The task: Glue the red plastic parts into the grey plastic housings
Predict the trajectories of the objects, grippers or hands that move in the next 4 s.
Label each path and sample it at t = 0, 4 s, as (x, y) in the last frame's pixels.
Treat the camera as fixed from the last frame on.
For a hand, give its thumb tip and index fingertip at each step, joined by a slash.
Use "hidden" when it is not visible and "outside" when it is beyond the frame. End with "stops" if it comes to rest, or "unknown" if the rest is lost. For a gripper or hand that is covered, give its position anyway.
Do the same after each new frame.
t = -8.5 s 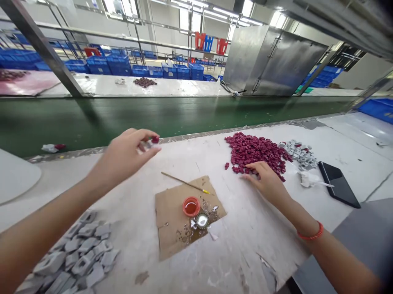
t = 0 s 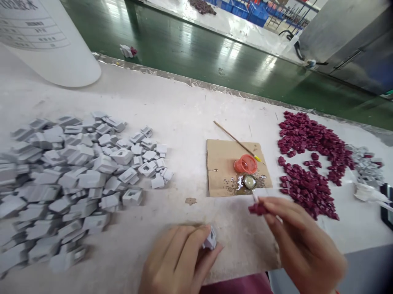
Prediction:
grey plastic housing: (210, 238) (188, 70)
red plastic part: (258, 209) (194, 73)
left hand: (210, 242)/(209, 234) (221, 258)/(218, 245)
right hand: (265, 215)/(261, 208) (269, 191)/(265, 186)

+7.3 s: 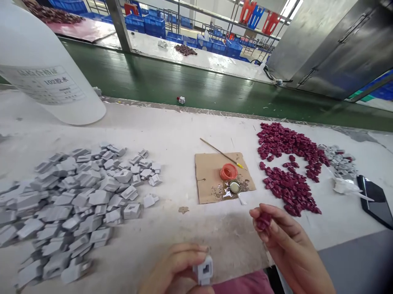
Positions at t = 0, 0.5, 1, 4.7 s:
grey plastic housing: hidden hidden (205, 247) (175, 104)
red plastic part: (263, 222) (238, 185) (237, 186) (179, 105)
right hand: (267, 221)/(260, 206) (249, 190)/(238, 182) (249, 191)/(239, 184) (250, 202)/(243, 195)

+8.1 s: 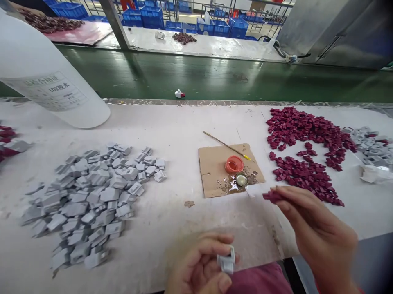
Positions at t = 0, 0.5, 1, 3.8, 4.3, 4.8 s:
red plastic part: (272, 196) (241, 178) (246, 191) (209, 89) stops
red plastic part: hidden hidden hidden (290, 228) (248, 179) (243, 179)
right hand: (277, 202)/(273, 191) (254, 183)/(241, 179) (255, 199)/(249, 193) (284, 234)/(274, 217) (260, 183)/(247, 179) (256, 182)/(243, 179)

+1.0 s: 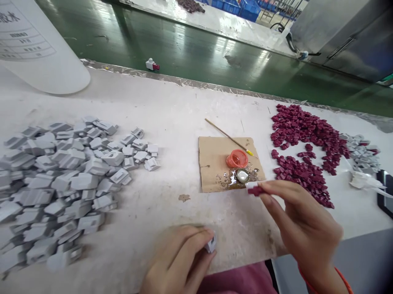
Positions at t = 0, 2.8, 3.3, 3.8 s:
red plastic part: (255, 190) (230, 57) stops
red plastic part: hidden (313, 240) (255, 177) (249, 176)
right hand: (260, 198)/(258, 192) (291, 240)/(282, 220) (266, 181)/(255, 176) (260, 180)/(250, 176)

